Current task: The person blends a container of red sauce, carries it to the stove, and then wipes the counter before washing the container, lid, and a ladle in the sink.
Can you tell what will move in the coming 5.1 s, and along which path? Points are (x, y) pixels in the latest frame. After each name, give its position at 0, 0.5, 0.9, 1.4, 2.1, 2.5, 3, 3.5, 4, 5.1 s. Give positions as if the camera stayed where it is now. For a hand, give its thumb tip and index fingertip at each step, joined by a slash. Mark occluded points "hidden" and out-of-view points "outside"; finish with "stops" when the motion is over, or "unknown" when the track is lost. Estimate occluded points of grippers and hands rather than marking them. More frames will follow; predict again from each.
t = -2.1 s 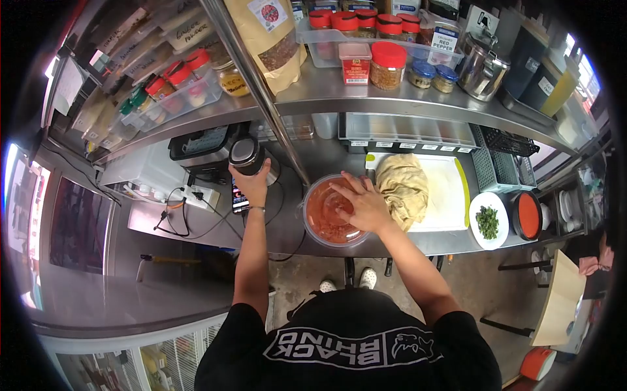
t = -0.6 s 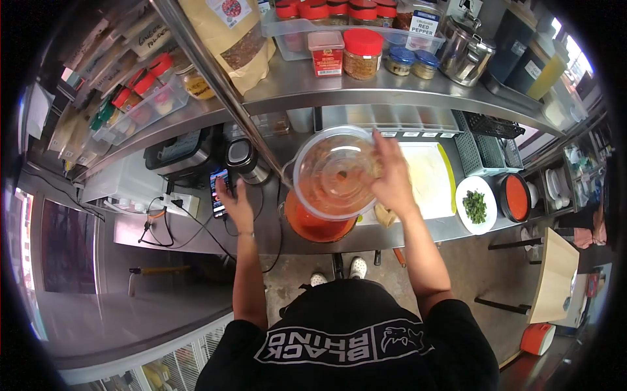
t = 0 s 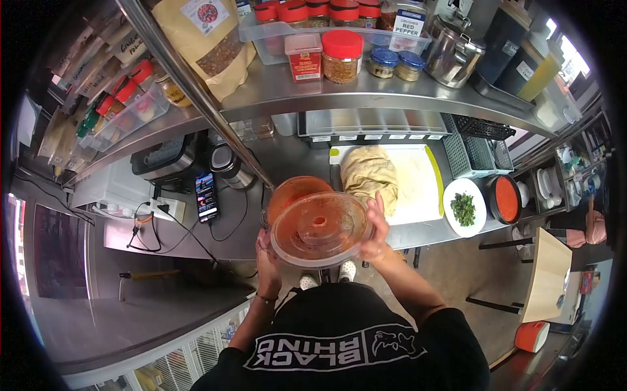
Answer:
clear round plastic lid: (319, 229) (406, 174) stops
chopper bowl of red sauce: (299, 205) (306, 213) (307, 213) (310, 213) (349, 266) (421, 295) (508, 336) (507, 370) outside outside
left hand: (259, 240)/(263, 227) (276, 228)/(283, 222) (278, 219)/(284, 211) (276, 215)/(281, 205) (298, 266)/(312, 252) (375, 287)/(382, 270) (491, 322)/(493, 311) (512, 352)/(509, 352) outside outside
right hand: (341, 234)/(355, 239) (422, 187)/(429, 186) (408, 198)/(411, 188) (333, 209)/(334, 190) (374, 269)/(371, 234) (440, 302)/(447, 278) (505, 344)/(511, 331) (491, 390)/(493, 384) outside/(413, 388) outside

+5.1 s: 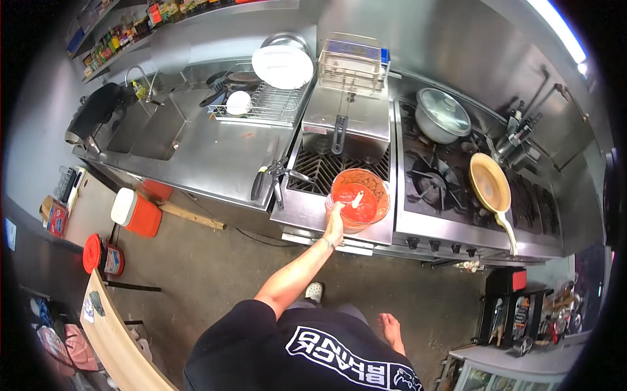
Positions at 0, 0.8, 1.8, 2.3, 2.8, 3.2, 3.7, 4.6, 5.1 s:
clear round plastic lid: hidden hidden hidden hidden hidden hidden hidden outside (268, 357)
chopper bowl of red sauce: (359, 199) (363, 187) stops
yellow towel: hidden hidden hidden hidden hidden hidden hidden outside (215, 382)
left hand: (341, 203)/(336, 195) (315, 230)/(314, 228) outside outside unknown
right hand: (384, 315)/(380, 316) (354, 274)/(353, 274) (318, 346)/(320, 346) outside unknown

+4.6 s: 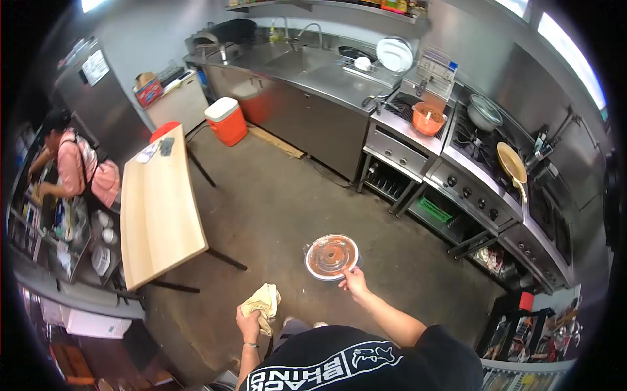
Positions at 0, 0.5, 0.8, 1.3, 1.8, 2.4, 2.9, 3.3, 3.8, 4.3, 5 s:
clear round plastic lid: (331, 256) (329, 200) (319, 153) (345, 95) (349, 87) stops
yellow towel: (262, 305) (256, 219) (275, 146) (320, 77) stops
left hand: (257, 311)/(250, 304) (254, 213)/(246, 209) (273, 137)/(266, 132) (320, 70)/(315, 63) (286, 105)/(283, 105) (250, 143)/(249, 147) (238, 141)/(238, 145) (232, 138)/(233, 141) (250, 85)/(249, 87) (265, 65)/(266, 66) (287, 53)/(287, 56)
right hand: (343, 268)/(343, 268) (337, 203)/(336, 208) (328, 155)/(327, 160) (348, 94)/(348, 97) (346, 137)/(346, 141) (332, 146)/(331, 150) (316, 140)/(315, 146) (305, 135)/(304, 141) (301, 69)/(301, 73) (316, 44)/(323, 44) (336, 62)/(341, 61)

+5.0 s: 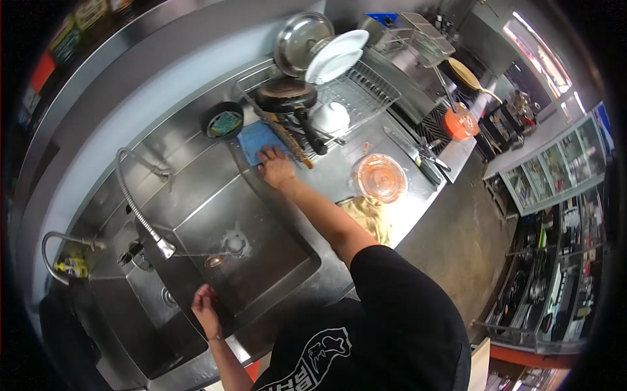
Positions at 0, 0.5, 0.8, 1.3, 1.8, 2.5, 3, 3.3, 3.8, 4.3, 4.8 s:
clear round plastic lid: (380, 179) (380, 180) (378, 178) (290, 244) (215, 252) (215, 244) (217, 254) (213, 255) (215, 247) (225, 255) (208, 250)
yellow towel: (368, 218) (368, 218) (368, 218) (368, 218) (382, 153) (342, 188) (329, 203) stops
yellow and green sponge: (224, 123) (224, 123) (224, 123) (224, 123) (224, 123) (224, 123) (224, 123) (216, 124) (206, 198) (205, 246) (220, 261)
left hand: (205, 290)/(208, 288) (195, 252)/(197, 249) (235, 251)/(235, 247) (258, 251)/(276, 237) (205, 251)/(204, 246) (192, 253)/(198, 245) (188, 267)/(195, 255) (201, 259)/(200, 251) (185, 258)/(195, 248) (201, 255)/(213, 255) (187, 257)/(193, 249)
right hand: (262, 167)/(262, 153) (399, 187)/(413, 183) (402, 182)/(404, 179) (329, 230)/(328, 218) (374, 150)/(381, 133) (331, 202)/(328, 183) (248, 172)/(239, 156) (217, 126)/(215, 114) (205, 193)/(197, 184) (210, 251)/(207, 239) (226, 262)/(218, 254)

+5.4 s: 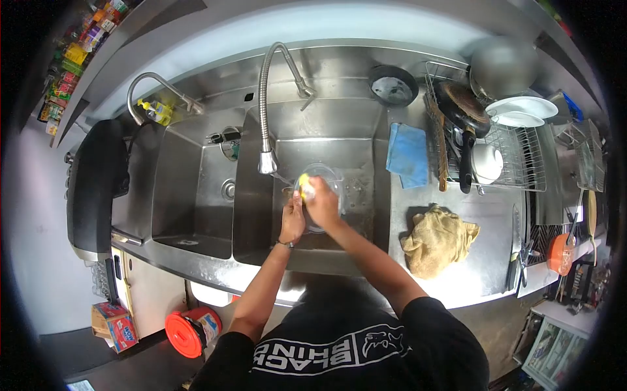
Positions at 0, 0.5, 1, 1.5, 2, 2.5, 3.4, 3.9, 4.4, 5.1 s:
clear round plastic lid: (318, 196) (314, 200) (300, 194) (304, 191) (299, 187) (306, 195) (300, 202) (307, 204) (302, 194) (301, 182)
yellow and green sponge: (307, 186) (308, 182) (309, 192) (313, 186) (289, 203) (343, 168) (298, 208) (304, 181) (329, 171) (391, 88)
left hand: (296, 191)/(306, 200) (296, 197)/(302, 205) (275, 200)/(283, 185) (283, 193)/(291, 183) (269, 183)/(281, 175) (275, 194)/(286, 199) (277, 197)/(283, 204) (286, 199)/(290, 207) (294, 193)/(286, 197) (278, 183)/(282, 177)
right hand: (313, 190)/(315, 179) (305, 185)/(310, 174) (316, 191)/(318, 178) (319, 194)/(319, 179) (291, 217)/(291, 197) (326, 164)/(326, 167) (299, 210)/(290, 198) (306, 183)/(304, 170) (327, 172)/(328, 161) (326, 155)/(323, 150)

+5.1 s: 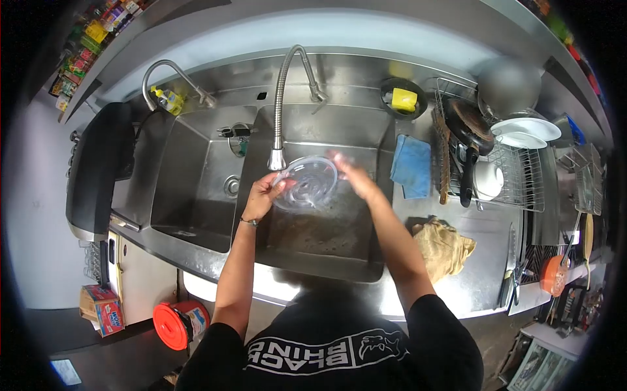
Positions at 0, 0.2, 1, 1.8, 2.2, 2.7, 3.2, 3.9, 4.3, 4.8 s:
clear round plastic lid: (307, 183) (290, 186) (291, 198) (303, 197) (304, 187) (289, 192) (298, 189) (305, 193) (298, 195) (304, 193)
left hand: (284, 182)/(289, 176) (274, 186)/(269, 170) (268, 189)/(276, 180) (279, 184)/(290, 183) (268, 171)/(281, 174) (264, 175)/(291, 176) (265, 188)/(282, 193) (267, 182)/(284, 173) (265, 189)/(282, 180) (274, 173)/(274, 169)
right hand: (334, 159)/(330, 154) (312, 187)/(311, 177) (261, 170)/(266, 176) (281, 169)/(286, 165) (337, 182)/(318, 182) (299, 212)/(291, 194) (321, 180)/(311, 177) (284, 206)/(283, 181) (307, 179)/(318, 159) (338, 183)/(327, 179)

